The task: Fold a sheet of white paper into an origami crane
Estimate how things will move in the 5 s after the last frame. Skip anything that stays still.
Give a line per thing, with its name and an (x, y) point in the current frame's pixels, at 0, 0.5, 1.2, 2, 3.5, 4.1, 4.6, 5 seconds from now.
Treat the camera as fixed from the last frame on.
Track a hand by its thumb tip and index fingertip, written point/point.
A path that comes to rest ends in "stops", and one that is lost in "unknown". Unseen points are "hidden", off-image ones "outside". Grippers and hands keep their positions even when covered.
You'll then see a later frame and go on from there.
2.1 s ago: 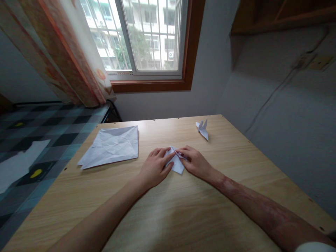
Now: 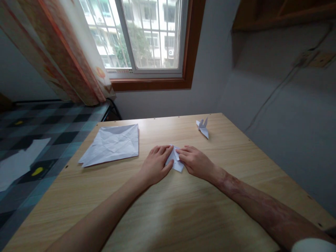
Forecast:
left hand: (173, 161)/(175, 148) (173, 161)/(176, 149) (172, 159)/(171, 158) (177, 168)/(180, 159) (177, 160)/(177, 163) (175, 163)/(180, 159) (171, 163)/(178, 154) (171, 161)/(172, 151)
right hand: (183, 161)/(178, 162) (183, 162)/(176, 158) (183, 157)/(178, 149) (182, 155)/(180, 153) (183, 151)/(182, 149) (181, 155)/(180, 156) (185, 163)/(175, 163) (181, 160)/(177, 161)

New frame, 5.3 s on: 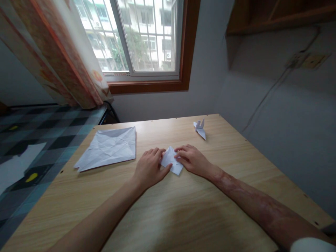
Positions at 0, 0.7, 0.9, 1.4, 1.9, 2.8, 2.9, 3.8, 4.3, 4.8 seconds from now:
folded white origami paper: (172, 161) (174, 161) (174, 161) (175, 161) (174, 160) (178, 159) (180, 161) (178, 158) (176, 159) (174, 159)
left hand: (171, 164)/(167, 155) (171, 166)/(176, 157) (172, 168)/(177, 154) (173, 170)/(178, 164) (171, 168)/(174, 167) (168, 161)/(172, 157) (171, 166)/(179, 163) (169, 166)/(172, 166) (165, 162)/(171, 161) (175, 170)/(172, 162)
right hand: (178, 159)/(175, 160) (178, 159)/(175, 159) (178, 160)/(175, 160) (177, 160)/(176, 159) (179, 159)/(173, 155) (184, 152)/(184, 152) (185, 151)/(183, 149) (184, 150)/(184, 151) (182, 154)/(181, 162) (177, 163)/(175, 161)

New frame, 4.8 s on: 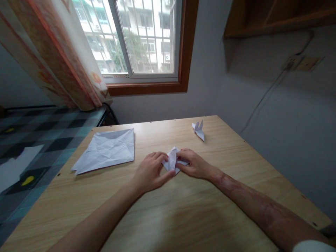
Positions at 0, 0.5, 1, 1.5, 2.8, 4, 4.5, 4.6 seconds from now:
left hand: (174, 172)/(170, 164) (170, 166)/(170, 162) (169, 166)/(171, 163) (165, 162)/(166, 160) (170, 169)/(171, 161) (167, 165)/(170, 164) (171, 171)/(168, 165) (171, 171)/(168, 165)
right hand: (176, 165)/(173, 163) (173, 174)/(168, 163) (179, 163)/(172, 155) (177, 166)/(171, 149) (179, 161)/(171, 159) (180, 156)/(178, 152) stops

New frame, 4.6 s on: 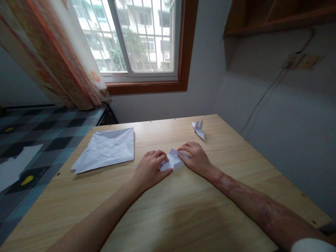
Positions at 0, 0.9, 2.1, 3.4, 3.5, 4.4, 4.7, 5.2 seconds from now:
folded white origami paper: (173, 160) (173, 161) (170, 161) (166, 160) (166, 160) (167, 163) stops
left hand: (171, 170)/(168, 164) (172, 171)/(168, 165) (166, 166)/(167, 166) (168, 159)/(166, 157) (170, 163)/(167, 157) (156, 156)/(161, 154) (164, 163)/(165, 164) (165, 172)/(168, 168)
right hand: (179, 155)/(178, 153) (179, 154)/(180, 156) (178, 168)/(169, 165) (174, 168)/(169, 169) (175, 165)/(171, 168) (174, 169)/(168, 163) (175, 165)/(171, 165) (174, 174)/(172, 170)

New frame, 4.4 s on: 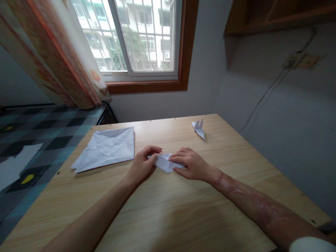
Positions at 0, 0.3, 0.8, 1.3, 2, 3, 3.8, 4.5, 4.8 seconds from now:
left hand: (156, 156)/(161, 153) (164, 162)/(165, 163) (165, 171)/(168, 167) (165, 164)/(167, 166) (167, 164)/(166, 164) (164, 167)/(173, 159) (162, 160)/(163, 161) (168, 162)/(168, 159) (166, 161)/(168, 160)
right hand: (174, 169)/(168, 162) (175, 164)/(171, 164) (173, 173)/(172, 170) (175, 164)/(174, 163) (175, 163)/(170, 156) (175, 164)/(170, 161) (174, 168)/(169, 158) (175, 156)/(173, 158) (174, 157)/(179, 161)

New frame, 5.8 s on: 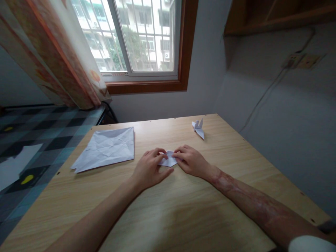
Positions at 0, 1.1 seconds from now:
right hand: (176, 160)/(171, 159) (176, 160)/(170, 150)

